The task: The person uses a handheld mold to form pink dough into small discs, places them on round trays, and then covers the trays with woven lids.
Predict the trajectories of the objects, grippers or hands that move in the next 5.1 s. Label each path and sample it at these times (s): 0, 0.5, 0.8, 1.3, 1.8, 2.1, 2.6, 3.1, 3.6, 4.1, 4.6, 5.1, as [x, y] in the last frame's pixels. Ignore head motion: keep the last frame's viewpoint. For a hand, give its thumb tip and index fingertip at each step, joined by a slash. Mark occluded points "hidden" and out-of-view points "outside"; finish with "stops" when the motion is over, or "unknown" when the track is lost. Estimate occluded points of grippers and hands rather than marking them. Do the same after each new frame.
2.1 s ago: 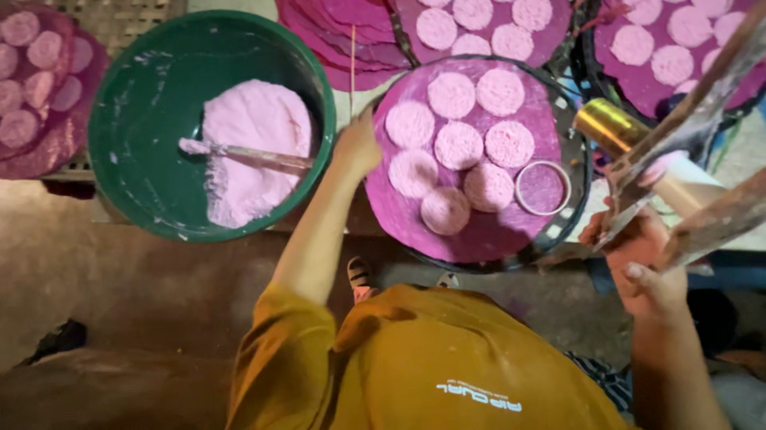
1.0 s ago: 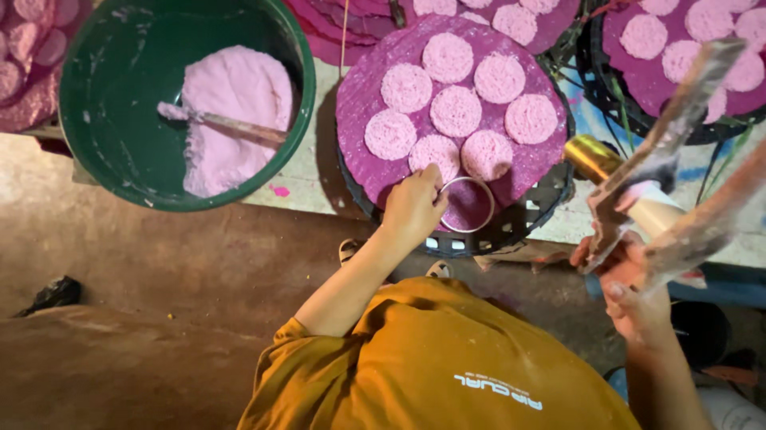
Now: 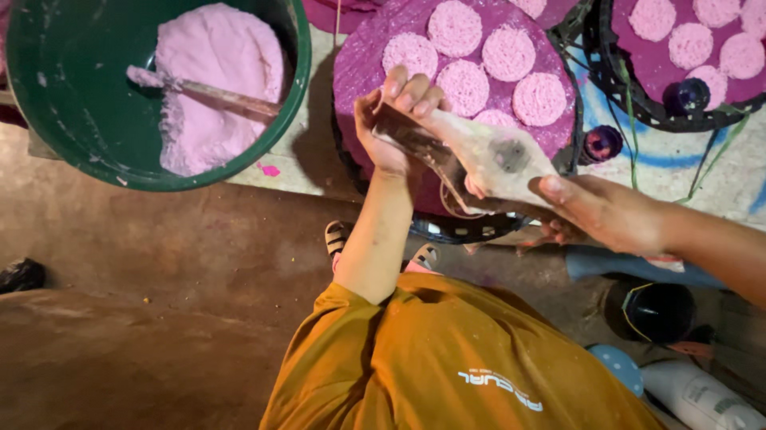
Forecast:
wooden dough press with brass nozzle: [493, 165] [504, 151] [490, 152] [510, 151] [561, 161] [643, 198] [657, 214] [639, 208] [455, 182] [405, 157] [416, 138] [452, 129]
white ring mold: [462, 196] [462, 196] [462, 196] [462, 196] [462, 196] [481, 200] [388, 195] [402, 191] [435, 187] [469, 184] stops
left hand: [369, 95]/[391, 101] [398, 77]/[419, 84] [383, 73]/[401, 85] [415, 73]/[433, 81] [452, 120]/[479, 106] [474, 239]/[491, 160] [402, 223]/[372, 146] [405, 223]/[375, 150] [316, 126]/[381, 90] [267, 119]/[301, 135] [281, 96]/[313, 113] [323, 97]/[355, 109]
right hand: [545, 178]/[536, 208] [553, 170]/[548, 187] [536, 178]/[525, 193] [558, 172]/[555, 206] [615, 211]/[576, 219] [674, 265]/[620, 239] [688, 286]/[636, 223] [659, 278]/[608, 220] [527, 184]/[511, 226] [452, 164]/[491, 196] [452, 145]/[470, 147] [520, 132]/[523, 146]

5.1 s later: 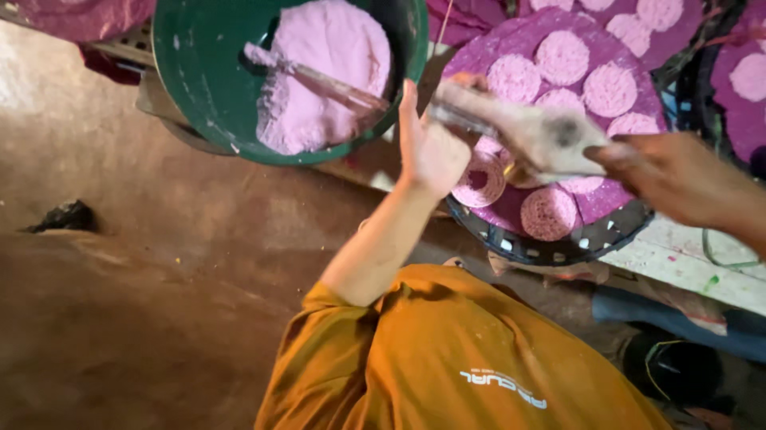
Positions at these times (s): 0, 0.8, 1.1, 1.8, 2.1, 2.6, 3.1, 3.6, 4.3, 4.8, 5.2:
wooden dough press with brass nozzle: [539, 137] [439, 331] [360, 198] [265, 51] [266, 53] [273, 50] [352, 82] [365, 88] [361, 89] [297, 44] [318, 44]
wooden spatula: [317, 79] [317, 79] [317, 79] [366, 60] [370, 87] [386, 103] [342, 72] [429, 74] [408, 60] [335, 90] [365, 96]
left hand: [423, 84]/[453, 100] [414, 313]/[441, 280] [303, 217]/[336, 182] [281, 60]/[256, 33] [279, 55]/[256, 28] [288, 51]/[250, 23] [379, 121]/[347, 57] [385, 126]/[352, 50] [377, 104]/[359, 39] [317, 72]/[286, 11] [341, 66]/[306, 4]
right hand: [606, 152]/[600, 169] [514, 347]/[492, 331] [524, 198]/[521, 180] [394, 77]/[397, 69] [409, 104]/[388, 94] [441, 124]/[428, 112] [407, 94]/[404, 89] [420, 117]/[407, 100] [400, 116]/[383, 94] [394, 138]/[382, 103] [408, 125]/[405, 97]

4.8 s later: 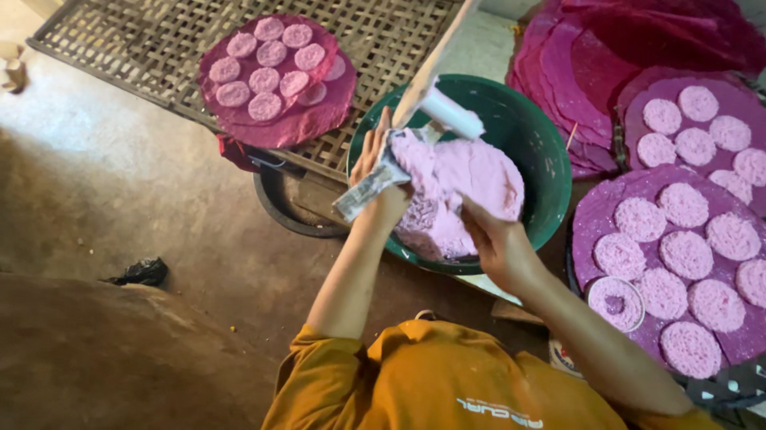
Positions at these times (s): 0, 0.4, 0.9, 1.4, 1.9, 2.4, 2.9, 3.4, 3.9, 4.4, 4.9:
wooden dough press with brass nozzle: [397, 146] [411, 145] [447, 172] [572, 291] [642, 284] [619, 278] [608, 263] [644, 270] [753, 337] [752, 331] [597, 99]
white ring mold: [615, 305] [615, 305] [615, 305] [615, 305] [615, 305] [615, 305] [615, 305] [565, 277] [561, 280] [549, 282] [564, 295]
wooden spatula: [461, 205] [472, 202] [429, 190] stops
left hand: [409, 167]/[394, 123] [428, 163]/[408, 118] [449, 214]/[456, 191] [575, 319]/[567, 292] [606, 321]/[633, 266] [545, 190]/[570, 202] [542, 174]/[567, 192] [546, 287]/[573, 240] [543, 305]/[572, 284] [545, 304]/[573, 278] [508, 279]/[532, 252]
right hand: [471, 228]/[463, 198] [481, 217]/[479, 193] [515, 211]/[519, 173] [705, 358]/outside [734, 336]/[659, 304] [697, 311]/[669, 339] [675, 298]/[655, 326] [713, 324]/[663, 325] outside/[699, 336] outside/[701, 340] [588, 152]/[589, 165]

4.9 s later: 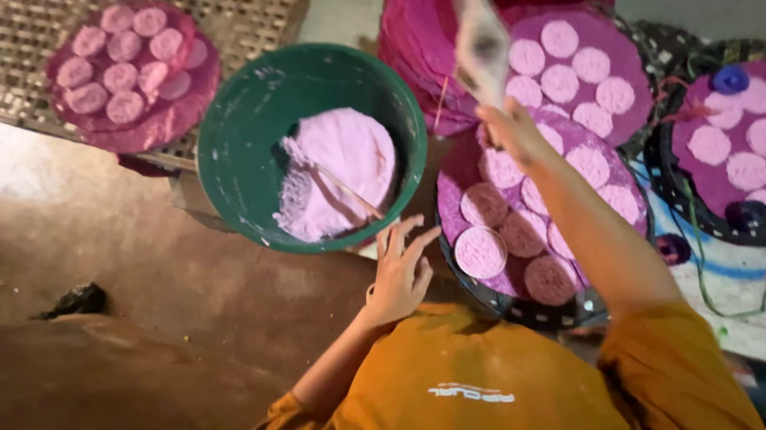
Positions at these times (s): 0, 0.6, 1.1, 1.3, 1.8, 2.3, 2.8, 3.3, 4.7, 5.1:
wooden dough press with brass nozzle: [482, 54] [432, 53] stops
white ring mold: [481, 252] [481, 252] [477, 265] [459, 262] [430, 263] [644, 162] outside [764, 67] [627, 153] [640, 146]
magenta liner sheet with pink dough discs: [541, 201] [541, 201] [541, 201] [541, 201] [610, 232] outside outside outside outside outside
dark round woven tray: [545, 222] [545, 222] [545, 222] [545, 222] [553, 237] outside outside outside outside outside
small blue fluted cup: hidden hidden hidden hidden hidden hidden [631, 189] [631, 189] outside outside
left hand: [422, 261]/[437, 229] [478, 265]/[481, 227] [516, 297]/[500, 236] [503, 299]/[475, 251] [450, 275]/[421, 243] [686, 179]/[650, 124] outside/[747, 58] outside/[726, 48] [632, 163]/[574, 130] [634, 155]/[580, 124]
right hand: [481, 111]/[486, 124] [586, 149]/[594, 128] outside [747, 305]/[740, 297] [672, 289]/[672, 268] outside outside outside outside outside

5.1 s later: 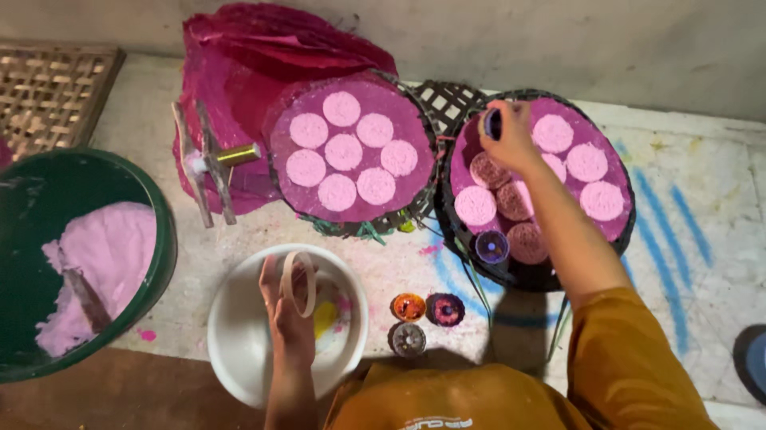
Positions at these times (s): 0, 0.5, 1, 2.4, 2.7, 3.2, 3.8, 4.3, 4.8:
white ring mold: [299, 284] [304, 282] [435, 302] [442, 309] stops
magenta liner sheet with pink dough discs: [541, 177] [541, 177] [541, 177] [541, 177] [564, 167] [628, 219] [687, 319] stops
dark round woven tray: [541, 189] [541, 189] [541, 189] [541, 189] [566, 180] [632, 237] [703, 343] stops
woven tray of pink discs with green string handles: [539, 209] [539, 209] [539, 209] [539, 209] [568, 193] [647, 253] [743, 307] outside outside
small blue fluted cup: [492, 247] [492, 247] [492, 247] [492, 247] [492, 247] [600, 312] outside stops
small brown fluted cup: [491, 125] [489, 106] [489, 106] [489, 106] [489, 106] [564, 180] outside stops
small purple fluted cup: [496, 123] [609, 142] [635, 220] [651, 221] [651, 221] [747, 270] outside stops
dark round woven lid: hidden hidden hidden hidden hidden [558, 142] [554, 162] [545, 148] [558, 124]
left hand: [279, 301]/[271, 257] [285, 300]/[264, 259] [447, 324]/[440, 258] [457, 200]/[463, 206] [464, 203]/[475, 207] [521, 259]/[504, 259] [471, 196]/[455, 194] [462, 153]/[449, 144] [462, 157]/[451, 126]
right hand: [481, 136]/[490, 101] [583, 151]/[617, 129] [607, 214]/[643, 199] [593, 281]/[595, 285] [675, 306]/[658, 302] outside/[750, 363] outside outside outside

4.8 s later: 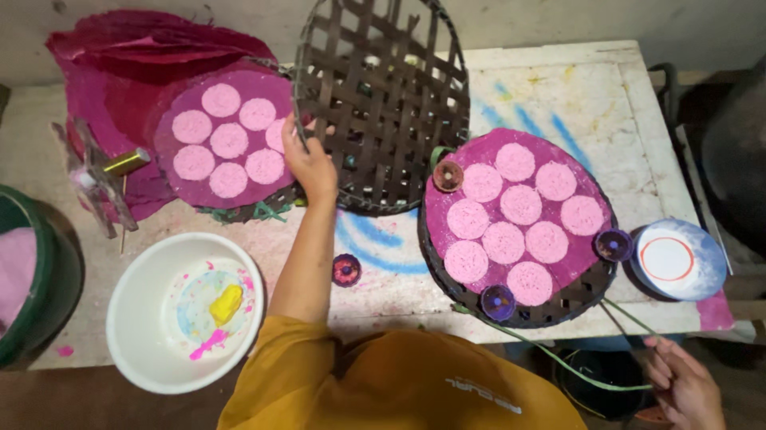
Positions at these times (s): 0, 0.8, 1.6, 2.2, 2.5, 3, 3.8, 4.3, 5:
dark round woven lid: [383, 96] [357, 136] [360, 148] [360, 148] [365, 148] [368, 136] [514, 144] [545, 253] [570, 248]
left hand: [314, 140]/[296, 114] [284, 151]/[269, 140] [420, 135]/[423, 125] [436, 116]/[456, 89] [307, 145]/[273, 132] [296, 138]/[294, 146] [455, 220]/[461, 220] [438, 253]/[413, 221] [447, 149]/[458, 105]
right hand: [662, 346]/[645, 343] [660, 326]/[640, 324] [695, 349]/[671, 340] [715, 357]/[691, 340] [744, 361]/[736, 348] [736, 360]/[737, 345] [731, 301]/[677, 236] [634, 323]/[662, 300] [719, 271]/[732, 237]

